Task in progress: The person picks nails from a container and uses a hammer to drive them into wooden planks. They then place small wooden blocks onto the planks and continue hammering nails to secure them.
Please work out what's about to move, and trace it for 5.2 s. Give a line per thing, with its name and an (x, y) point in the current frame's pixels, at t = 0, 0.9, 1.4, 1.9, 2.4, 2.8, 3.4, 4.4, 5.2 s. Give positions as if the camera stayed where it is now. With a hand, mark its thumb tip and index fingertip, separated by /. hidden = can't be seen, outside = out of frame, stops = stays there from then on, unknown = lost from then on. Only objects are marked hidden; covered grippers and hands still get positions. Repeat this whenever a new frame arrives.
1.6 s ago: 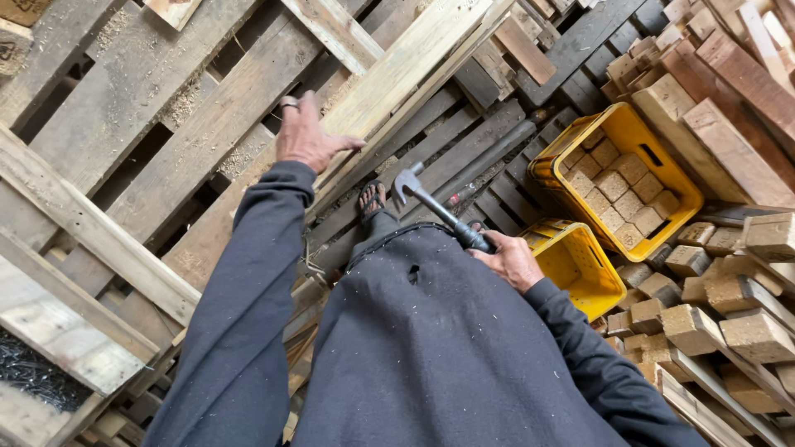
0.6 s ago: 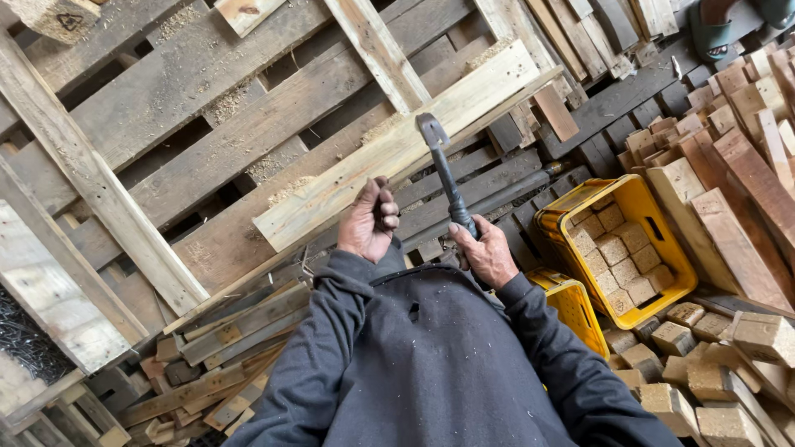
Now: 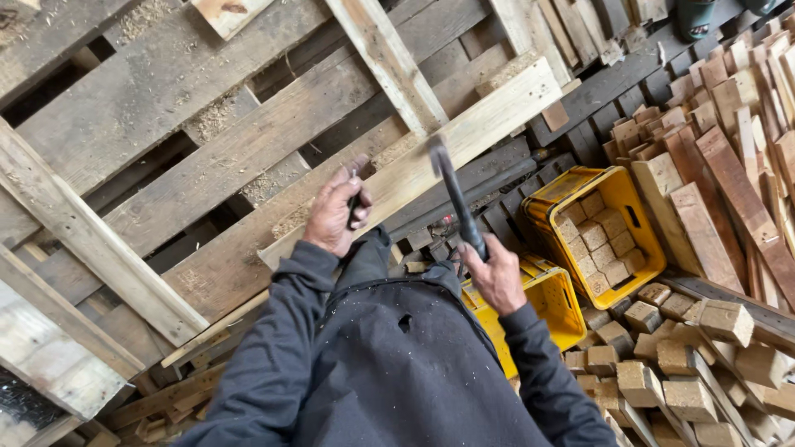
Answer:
claw hammer with black grip: (458, 204) (372, 92) stops
pale wooden plank: (416, 164) (390, 152) (361, 122) (365, 126) (367, 129) (367, 126) (374, 138) (417, 168) (426, 169)
pressed wood block: (395, 151) (395, 151) (379, 185) (397, 170) (388, 168) (385, 180) (393, 182) (411, 164) (403, 160)
left hand: (360, 174)/(371, 161) (377, 185)/(340, 153) (371, 155)/(325, 112) (369, 158)/(326, 119) (369, 157)/(328, 122) (364, 152)/(327, 116) (361, 173)/(324, 143) (411, 213)/(377, 174) (426, 203)/(396, 168)
right hand: (458, 238)/(465, 234) (394, 209)/(447, 158) (403, 192)/(408, 162) (429, 192)/(413, 137) (370, 180)/(419, 119) (398, 200)/(410, 148) (424, 192)/(392, 163) (389, 202)/(446, 159) (402, 201)/(443, 167)

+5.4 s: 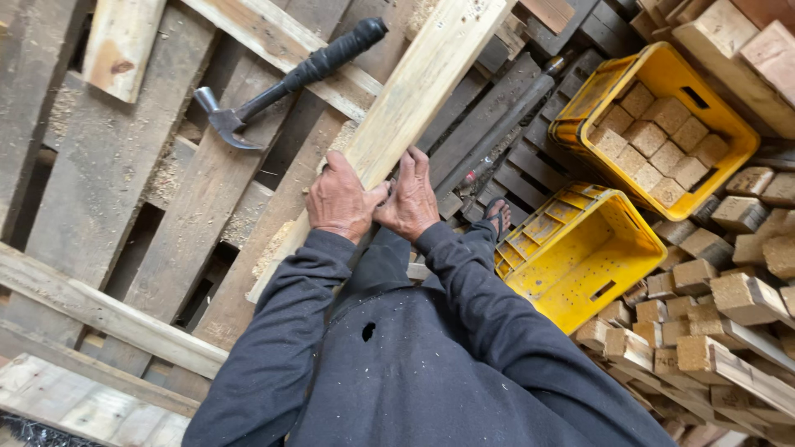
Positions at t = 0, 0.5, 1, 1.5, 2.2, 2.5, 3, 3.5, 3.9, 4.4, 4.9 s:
claw hammer with black grip: (288, 83) (288, 83) (288, 83) (288, 83) (281, 73) (285, 65) (454, 155) (460, 152) (477, 100) (566, 92) outside
pale wooden plank: (381, 139) (377, 146) (377, 148) (355, 147) stops
pressed wood block: (348, 137) (343, 144) (343, 146) (321, 128) stops
bunch of nails: hidden hidden hidden hidden (285, 169) (301, 186) (320, 168) (325, 138) (336, 140) (293, 145) (296, 144)
left hand: (396, 177)/(342, 153) (386, 191)/(333, 159) (387, 186)/(336, 162) (328, 154)/(309, 152) (264, 136)/(273, 133) (275, 157)/(291, 157) (342, 140)/(340, 134) (362, 114)/(355, 107) (337, 122)/(332, 111) (277, 128)/(288, 127) (279, 124)/(287, 125)
right hand: (368, 190)/(397, 132) (364, 196)/(397, 135) (352, 188)/(391, 127) (374, 192)/(402, 132) (319, 71)/(302, 33) (353, 78)/(364, 58) (458, 197)/(470, 201) (473, 201)/(481, 203) (494, 198)/(488, 194) (572, 143)/(527, 131) (556, 111)/(549, 136)

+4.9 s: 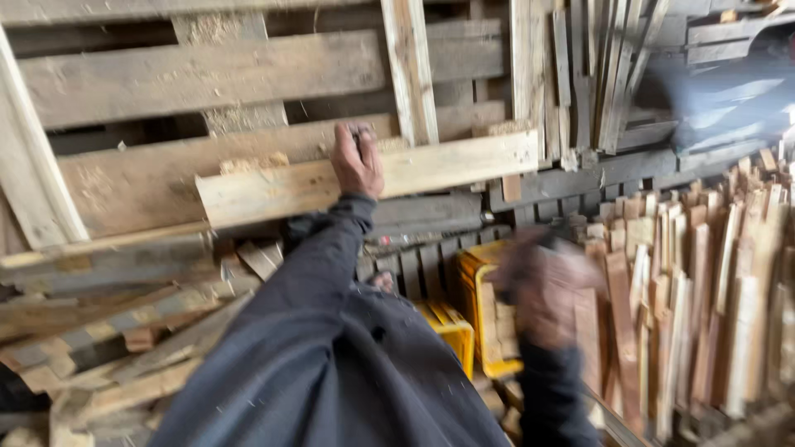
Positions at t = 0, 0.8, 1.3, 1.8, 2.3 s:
claw hammer with black grip: (621, 174) (629, 317) (436, 220) (417, 225) (395, 242)
bunch of nails: (358, 140) (355, 139) (353, 134) (356, 185) (336, 193)
left hand: (363, 121)/(364, 124) (361, 123)/(363, 123) (355, 110)/(362, 117) (355, 148)/(368, 144) (343, 162)/(346, 170)
right hand: (532, 263)/(513, 271) (516, 281)/(510, 261) (424, 250)/(424, 265) (402, 253)/(399, 264) (378, 266)/(379, 275)

